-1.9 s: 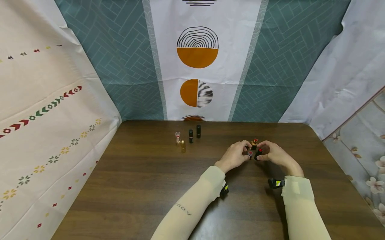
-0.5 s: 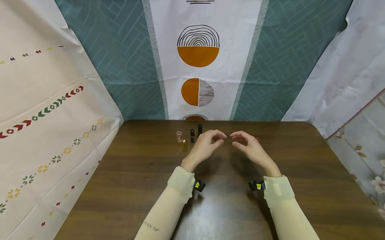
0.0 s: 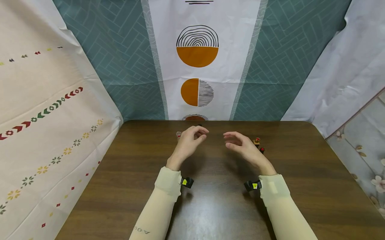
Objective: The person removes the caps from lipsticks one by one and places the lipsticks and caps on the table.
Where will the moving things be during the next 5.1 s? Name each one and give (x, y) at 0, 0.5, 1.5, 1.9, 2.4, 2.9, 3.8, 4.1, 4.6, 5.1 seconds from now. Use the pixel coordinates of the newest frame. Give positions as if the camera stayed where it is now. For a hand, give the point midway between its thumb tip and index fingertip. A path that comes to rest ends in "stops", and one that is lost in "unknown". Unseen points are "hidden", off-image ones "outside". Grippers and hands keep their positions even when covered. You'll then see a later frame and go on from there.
gold lipstick: hidden hidden hidden hidden (188, 150) (197, 149) (206, 147) (207, 147) (208, 147) (211, 146)
gold lipstick cap: hidden hidden hidden (184, 143) (185, 143) (191, 144) (198, 145) (200, 145) stops
left hand: (205, 135) (193, 135) (188, 141) (187, 144) (187, 144) (192, 144) (199, 146) (201, 147) (203, 146) (205, 145)
right hand: (223, 140) (219, 140) (211, 144) (210, 146) (205, 146) (203, 146) (204, 146) (204, 147) stops

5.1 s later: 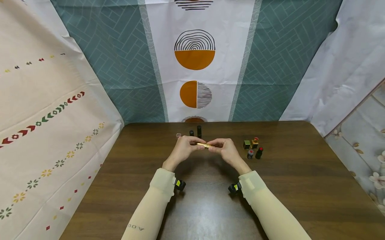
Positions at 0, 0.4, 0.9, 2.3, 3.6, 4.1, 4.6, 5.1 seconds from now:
gold lipstick: (210, 147) (210, 147) (217, 143) (226, 140) (231, 141) stops
gold lipstick cap: (202, 145) (202, 145) (197, 139) (213, 140) (224, 142) stops
left hand: (204, 146) (203, 145) (198, 140) (215, 140) (225, 144) (225, 143) (224, 139) (216, 140)
right hand: (206, 147) (208, 147) (216, 143) (224, 142) (231, 143) (230, 141) (229, 135) (219, 139)

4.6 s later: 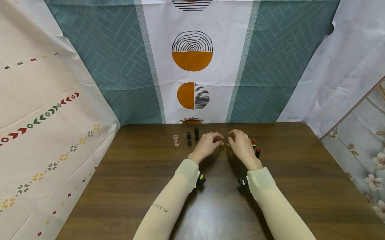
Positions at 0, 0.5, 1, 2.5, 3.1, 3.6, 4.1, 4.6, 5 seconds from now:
rose-gold lipstick: hidden hidden hidden hidden hidden hidden (179, 148) (189, 150) (190, 151)
clear lipstick cap: (176, 139) (176, 139) (176, 139) hidden hidden (176, 138) (177, 142) (185, 145) (187, 146)
left hand: (221, 141) (214, 142) (207, 140) (181, 133) (179, 135) (177, 137) (177, 137) (183, 139) (185, 139)
right hand: (227, 136) (216, 141) (211, 144) (198, 145) (198, 148) (199, 149) (197, 149) (197, 149) (194, 148)

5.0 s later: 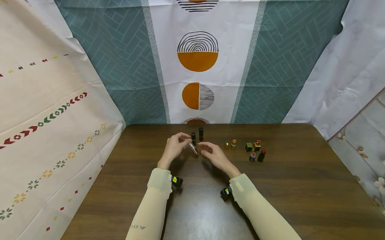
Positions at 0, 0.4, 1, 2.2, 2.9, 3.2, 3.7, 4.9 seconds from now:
rose-gold lipstick: (195, 151) (197, 149) (201, 147) (211, 146) (218, 144) (220, 143) (221, 143) (234, 140)
clear lipstick cap: (191, 146) (193, 145) (196, 144) (206, 145) (205, 143) (206, 143) (206, 144) (215, 148)
left hand: (189, 139) (190, 139) (192, 141) (203, 144) (201, 141) (201, 141) (202, 141) (212, 147)
right hand: (198, 148) (196, 148) (198, 146) (211, 144) (219, 143) (222, 143) (222, 143) (233, 142)

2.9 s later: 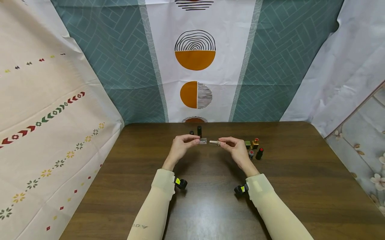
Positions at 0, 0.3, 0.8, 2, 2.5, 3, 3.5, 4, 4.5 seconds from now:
rose-gold lipstick: (216, 143) (218, 142) (219, 141) (232, 138) (233, 141) (233, 145) (233, 147) (233, 151) (234, 151)
clear lipstick cap: (203, 141) (204, 141) (204, 142) (213, 147) (218, 149) (223, 152) (223, 154) stops
left hand: (199, 140) (199, 139) (200, 140) (210, 145) (216, 145) (223, 148) (225, 149) (227, 151) (229, 153)
right hand: (217, 142) (220, 141) (220, 141) (231, 140) (231, 143) (231, 147) (230, 150) stops

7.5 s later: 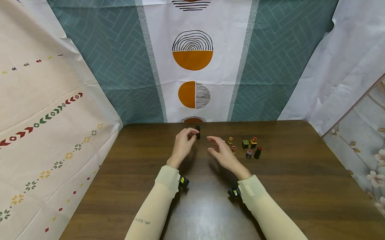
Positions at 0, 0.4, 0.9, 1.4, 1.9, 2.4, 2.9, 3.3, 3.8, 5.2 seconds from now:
pink lipstick in black tube: (191, 141) (191, 141) (191, 141) (191, 141) (193, 143) (194, 143) (199, 142) (201, 140) (207, 141) (219, 137)
black lipstick cap: (190, 134) (190, 134) (190, 134) (190, 135) (191, 137) (192, 137) (194, 136) (194, 137) (198, 139) (200, 138)
left hand: (195, 134) (192, 133) (192, 132) (191, 133) (191, 132) (193, 133) (194, 132) (194, 136) (201, 140) (200, 137)
right hand: (206, 143) (204, 144) (201, 141) (198, 140) (197, 140) (195, 140) (196, 140) (198, 140) (204, 142) (217, 137)

